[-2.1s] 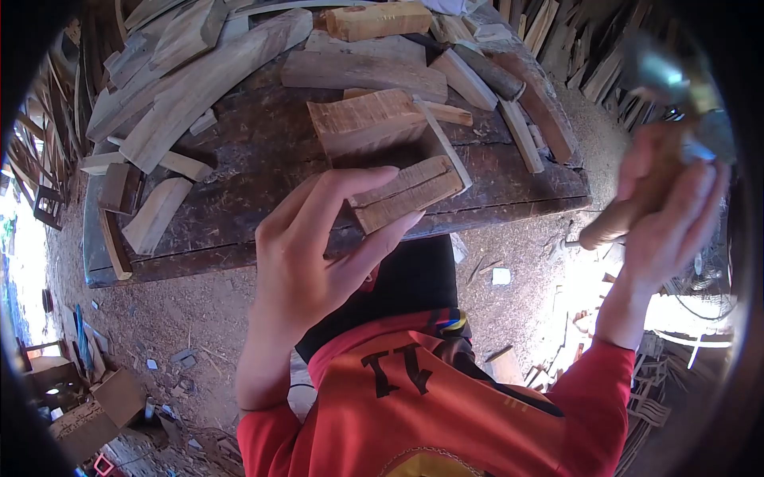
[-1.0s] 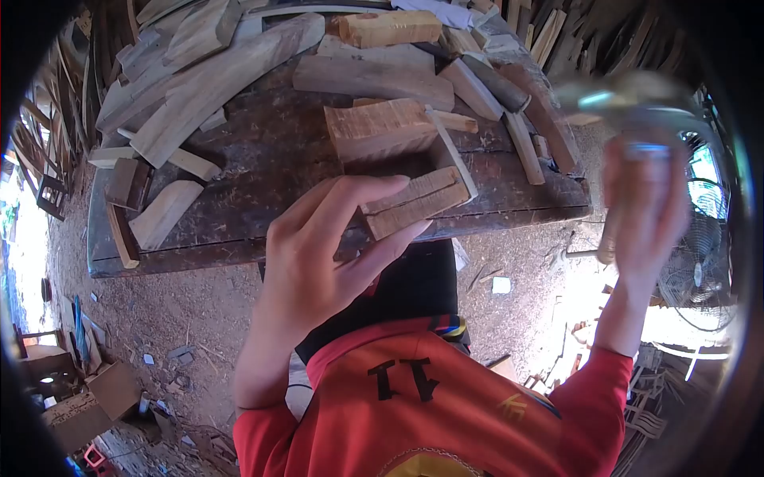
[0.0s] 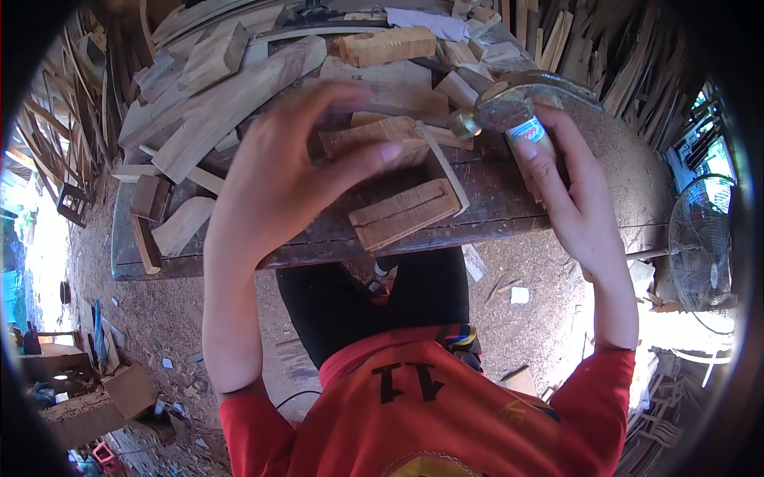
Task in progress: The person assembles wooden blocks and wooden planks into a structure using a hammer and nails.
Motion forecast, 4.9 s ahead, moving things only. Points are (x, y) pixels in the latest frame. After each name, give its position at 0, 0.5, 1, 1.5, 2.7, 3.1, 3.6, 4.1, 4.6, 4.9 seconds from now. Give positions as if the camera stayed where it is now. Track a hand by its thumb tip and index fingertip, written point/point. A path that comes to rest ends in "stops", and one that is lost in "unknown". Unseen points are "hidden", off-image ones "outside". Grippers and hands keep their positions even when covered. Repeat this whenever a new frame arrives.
claw hammer with wooden handle: (525, 134) (553, 155) (583, 122) outside (78, 304) (98, 258) (45, 249) (39, 232) (36, 221) (32, 234)
U-shaped assembly of wooden blocks and a thin plank: (394, 181) (396, 180) (339, 107) (33, 141) hidden hidden hidden hidden hidden hidden
left hand: (384, 153)/(361, 98) (376, 173)/(356, 123) (312, 109)/(284, 79) (38, 142)/(37, 150) unknown
right hand: (528, 148)/(528, 120) (553, 154)/(540, 131) (598, 122)/(591, 102) outside (80, 313)/(83, 307) (98, 269)/(103, 269) (45, 254)/(47, 252) (44, 237)/(44, 235) (36, 224)/(37, 222) (32, 236)/(32, 235)

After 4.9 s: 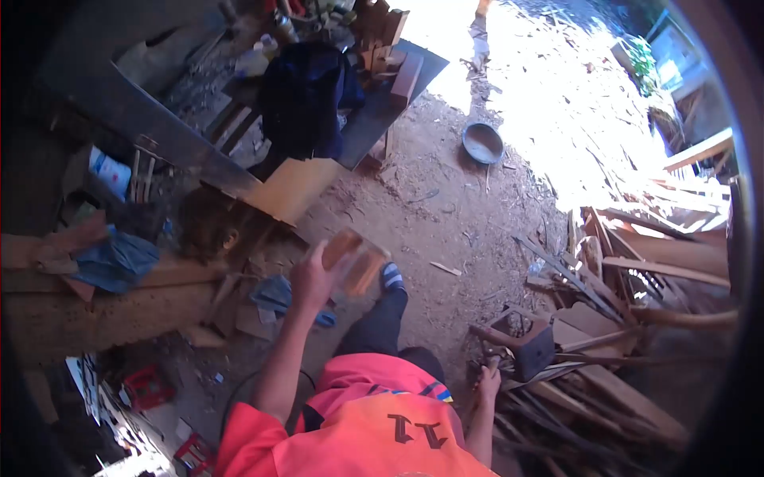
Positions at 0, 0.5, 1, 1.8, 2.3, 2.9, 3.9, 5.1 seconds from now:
claw hammer with wooden handle: (491, 367) (476, 219) (446, 144) (392, 72) (389, 65) (393, 65) (460, 161) (455, 223)
U-shaped assembly of wooden blocks and a thin plank: (356, 261) (372, 133) (359, 119) (355, 123) (353, 123) (352, 122) (357, 123) hidden
left hand: (348, 255)/(330, 244) (363, 129)/(351, 126) (371, 116)/(356, 109) (370, 122)/(360, 117) (370, 123)/(359, 117) (369, 121)/(358, 116) (375, 118)/(364, 113) (456, 217)/(455, 219)
right hand: (484, 366)/(485, 369) (473, 225)/(476, 226) (449, 150)/(449, 146) (394, 82)/(392, 79) (390, 80)/(388, 72) (387, 83)/(389, 72) (463, 165)/(462, 161) (470, 228)/(477, 231)

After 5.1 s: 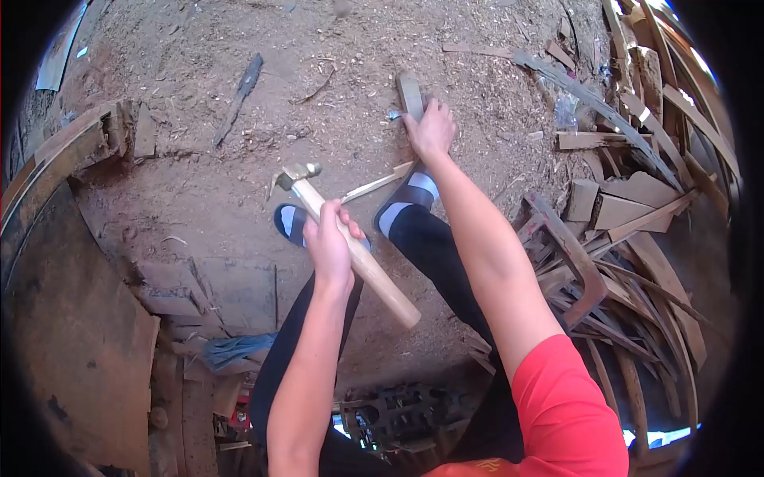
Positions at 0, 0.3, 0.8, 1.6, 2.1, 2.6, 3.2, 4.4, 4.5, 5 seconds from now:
claw hammer with wooden handle: (340, 233) (286, 339) hidden hidden hidden hidden hidden hidden hidden hidden
short wooden plank with a nail: (411, 98) (430, 126) hidden hidden hidden hidden hidden hidden hidden hidden
left hand: (335, 198)/(336, 205) (265, 284)/(275, 291) unknown
right hand: (404, 114)/(426, 107) (438, 152)/(417, 154) unknown

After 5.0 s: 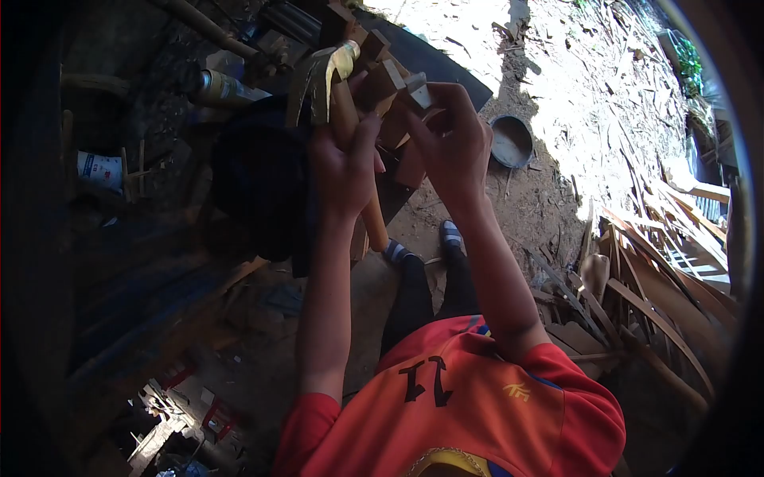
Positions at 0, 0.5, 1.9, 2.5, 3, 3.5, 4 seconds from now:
claw hammer with wooden handle: (346, 124) (338, 124) (303, 226) (423, 163) (420, 147) (418, 153) (418, 153)
short wooden plank with a nail: (408, 103) (401, 100) (468, 142) (466, 67) (468, 62) (483, 81) (445, 135)
large structure of nailed wooden blocks and planks: (375, 69) (375, 69) (375, 69) (375, 69) (375, 69) (375, 69) (356, 62)
left hand: (374, 117)/(363, 83) (364, 117)/(357, 84) (312, 216)/(314, 217) (445, 139)/(426, 128) (444, 134)/(421, 121) (503, 90)/(459, 83) (468, 120)/(444, 124)
right hand: (410, 117)/(427, 93) (399, 108)/(425, 88) (471, 126)/(482, 116) (455, 45)/(455, 48) (457, 37)/(451, 41) (476, 63)/(460, 51) (443, 58)/outside

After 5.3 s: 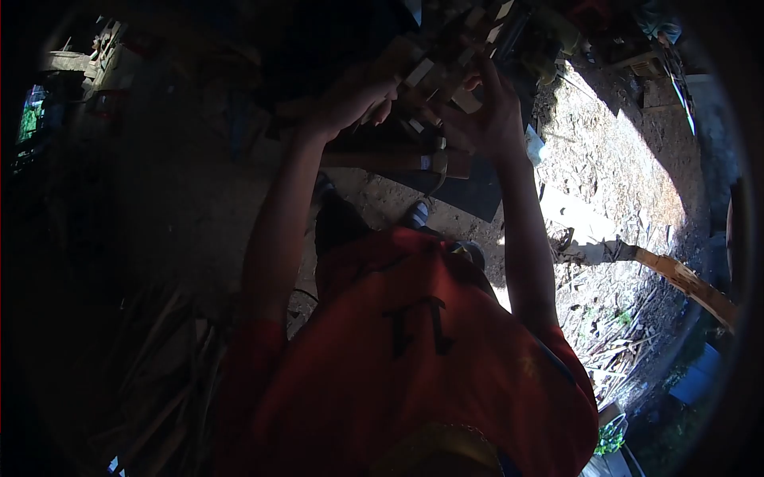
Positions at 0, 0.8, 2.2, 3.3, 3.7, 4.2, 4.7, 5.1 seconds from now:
short wooden plank with a nail: (392, 60) (382, 59) (358, 74) (363, 76) (362, 80) (342, 97) (347, 118) (347, 118)
large structure of nailed wooden blocks and planks: (451, 62) (432, 63) (414, 64) (411, 76) (413, 73) (420, 69) (430, 57) (437, 58)
left hand: (394, 89)/(392, 100) (424, 100)/(407, 60) (421, 98)/(357, 58) (427, 98)/(368, 59) (417, 105)/(370, 68) (353, 117)/(331, 92) (437, 95)/(404, 52) (433, 93)/(410, 60)
right hand: (433, 106)/(464, 41) (424, 100)/(450, 31) (433, 90)/(439, 28) (439, 39)/(452, 26) (432, 34)/(439, 24) (435, 33)/(435, 20) (430, 47)/(442, 30) (430, 48)/(445, 34)

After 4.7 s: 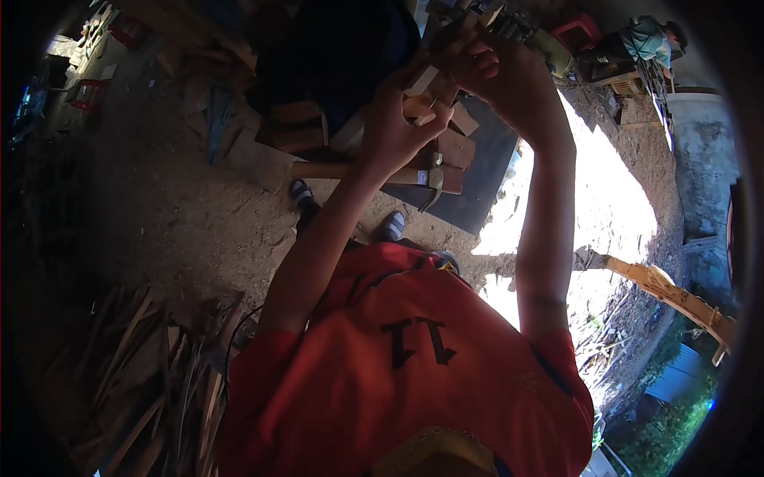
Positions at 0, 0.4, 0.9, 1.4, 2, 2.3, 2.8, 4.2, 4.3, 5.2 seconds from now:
large structure of nailed wooden blocks and planks: (437, 74) (439, 74) (435, 72) (442, 72) (440, 74) (433, 73) (449, 72) (488, 71) (502, 71) (513, 69)
left hand: (451, 116)/(422, 69) (446, 113)/(425, 77) (445, 112)/(421, 72) (452, 112)/(427, 74) (448, 110)/(427, 74) (445, 105)/(429, 83) (448, 104)/(442, 90) (497, 91)/(494, 74) (510, 93)/(507, 76) (522, 77)/(511, 72)
right hand: (456, 71)/(467, 54) (455, 71)/(468, 58) (444, 71)/(456, 55) (452, 72)/(462, 59) (450, 71)/(462, 55) (447, 76)/(460, 50) (444, 113)/(455, 99) (472, 102)/(489, 86) (481, 104)/(497, 90) (489, 104)/(505, 96)

